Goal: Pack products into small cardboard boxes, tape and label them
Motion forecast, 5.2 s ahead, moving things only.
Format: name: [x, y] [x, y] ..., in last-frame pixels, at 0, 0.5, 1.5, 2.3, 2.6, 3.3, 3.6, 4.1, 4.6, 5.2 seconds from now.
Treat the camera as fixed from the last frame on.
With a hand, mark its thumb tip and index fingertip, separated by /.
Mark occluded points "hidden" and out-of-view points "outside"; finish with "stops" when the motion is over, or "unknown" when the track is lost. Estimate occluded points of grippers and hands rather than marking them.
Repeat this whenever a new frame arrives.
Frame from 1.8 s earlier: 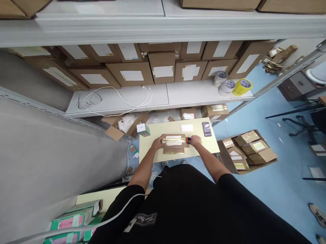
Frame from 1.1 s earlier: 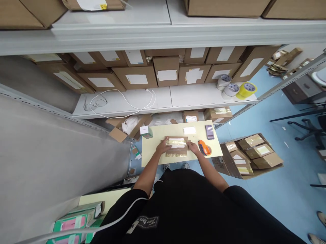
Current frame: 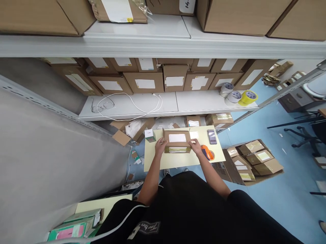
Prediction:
small cardboard box: [177, 140] [176, 145] [180, 140] [184, 145] [193, 149] [187, 204] outside outside outside outside
left hand: [166, 141]/[162, 138] [170, 150]/[164, 142] [174, 144]/[174, 145] [176, 154]/[176, 154] [181, 161]/[182, 161] [177, 199]/[179, 198] outside outside outside outside
right hand: [189, 141]/[190, 141] [183, 151]/[185, 145] [191, 145]/[191, 142] [190, 148]/[189, 140] [191, 148]/[187, 139] [174, 167]/[174, 168] [157, 219]/[152, 216] outside outside outside

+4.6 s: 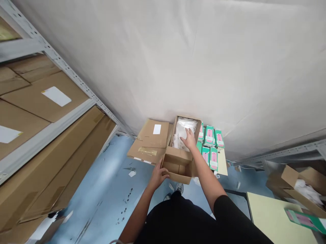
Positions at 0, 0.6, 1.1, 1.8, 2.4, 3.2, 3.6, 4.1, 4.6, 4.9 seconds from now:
small cardboard box: [178, 166] [175, 164] [165, 160] [191, 187] outside outside outside outside stops
green product carton: [306, 220] [306, 220] [306, 220] [306, 220] [306, 220] [306, 220] [306, 220] [303, 206] outside outside
bunch of white packing strips: hidden [183, 132] [181, 146] [189, 189] outside outside outside outside outside hidden
left hand: [169, 176]/[168, 173] [167, 174]/[168, 171] [164, 171]/[165, 169] [178, 188]/[180, 186] outside outside [298, 237]/[307, 238] [319, 214]/[319, 205] outside outside
right hand: [182, 138]/[186, 129] [182, 129]/[181, 129] [185, 146]/[183, 144] [189, 195]/[195, 184] outside outside outside [313, 212]/[314, 209] outside outside

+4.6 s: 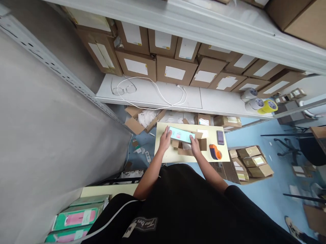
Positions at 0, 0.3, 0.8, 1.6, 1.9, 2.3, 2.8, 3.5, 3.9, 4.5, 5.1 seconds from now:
small cardboard box: [188, 146] [188, 146] [193, 142] [212, 153] [222, 159] [217, 170] outside outside outside outside outside
green product carton: [181, 136] [191, 144] [188, 142] [203, 153] [211, 159] [205, 167] [179, 232] outside outside outside outside
left hand: [169, 131]/[167, 126] [184, 140]/[181, 135] [185, 151]/[181, 145] unknown
right hand: [191, 136]/[191, 132] [203, 142]/[204, 139] [200, 149]/[201, 143] [216, 159]/[217, 150] [224, 161]/[223, 152] [216, 169]/[214, 159] [188, 228]/[179, 220] outside outside outside outside

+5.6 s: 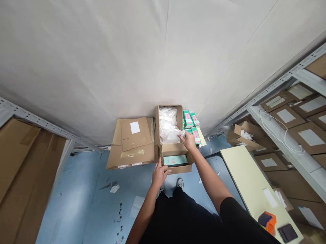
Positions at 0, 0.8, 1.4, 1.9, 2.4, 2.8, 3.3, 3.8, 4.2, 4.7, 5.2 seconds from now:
small cardboard box: [176, 159] [207, 162] [255, 180] [270, 178] [267, 177] [265, 180] [262, 177] [263, 178] [259, 178] [259, 184] [264, 194]
orange and blue tape dispenser: [267, 222] [267, 222] [267, 222] [267, 222] [267, 222] [267, 222] [267, 222] [267, 222] [267, 222] [272, 223] [277, 224]
green product carton: [175, 161] [206, 167] [259, 184] [271, 176] [267, 170] [271, 175] [271, 175] hidden hidden hidden hidden
bunch of white packing strips: [180, 134] [206, 165] [258, 182] [272, 179] [271, 179] [269, 179] [269, 179] [269, 179] hidden hidden hidden
left hand: [169, 170]/[169, 171] [200, 174]/[199, 175] [242, 185]/[241, 183] [256, 177]/[255, 176] [254, 172]/[256, 165] [252, 175]/[256, 171] [255, 176]/[254, 171] [257, 172]/[270, 167] [255, 173]/[258, 172] [256, 180]/[257, 177] [261, 190]/[264, 189]
right hand: [179, 134]/[181, 136] [206, 174]/[208, 160] [266, 191]/[268, 181] [279, 194]/[285, 190] [273, 192]/[280, 192] [270, 195]/[280, 200] [262, 188]/[264, 186] [264, 190]/[266, 193] [266, 191]/[262, 192] unknown

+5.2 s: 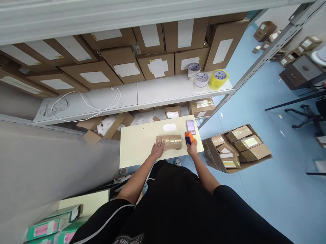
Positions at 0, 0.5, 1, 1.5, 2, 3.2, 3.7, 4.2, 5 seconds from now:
orange and blue tape dispenser: [190, 139] [176, 140] [177, 143] [178, 143] [182, 141] [176, 141] [178, 140] [188, 141] [168, 138]
left hand: [165, 147]/[165, 140] [167, 147]/[168, 139] [173, 137]/[174, 138] [174, 138]/[173, 138] [159, 132]/[160, 133] [157, 140]/[156, 141] [161, 138]/[162, 139] [158, 138]/[159, 140] [160, 136]/[161, 136]
right hand: [187, 142]/[189, 139] [177, 144]/[176, 139] [178, 147]/[176, 142] [177, 147]/[177, 143] [181, 143]/[184, 142] [176, 143]/[181, 140] [179, 143]/[186, 140] [187, 142]/[193, 142] [167, 139]/[174, 138]

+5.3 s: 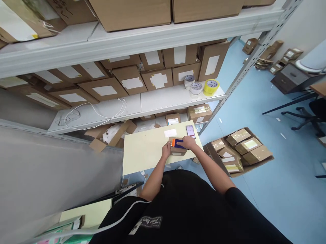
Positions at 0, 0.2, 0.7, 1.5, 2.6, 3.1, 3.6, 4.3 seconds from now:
small cardboard box: [177, 147] [176, 146] [166, 146] [161, 149] [163, 147] [153, 149] [171, 146] [170, 146]
orange and blue tape dispenser: [177, 143] [192, 146] [172, 146] [153, 149] [174, 146] [151, 147] [197, 147] [189, 145]
left hand: [169, 142]/[172, 143] [168, 142]/[171, 143] [154, 142]/[156, 143] [147, 146]/[153, 150] [150, 144]/[153, 148] [146, 145]/[145, 144] [164, 141]/[162, 140] [162, 142]/[161, 140]
right hand: [177, 144]/[183, 143] [190, 145]/[196, 147] [173, 146]/[177, 147] [152, 148]/[158, 146] [174, 145]/[181, 147] [150, 147]/[157, 144] [194, 146]/[201, 148] [187, 145]/[187, 147]

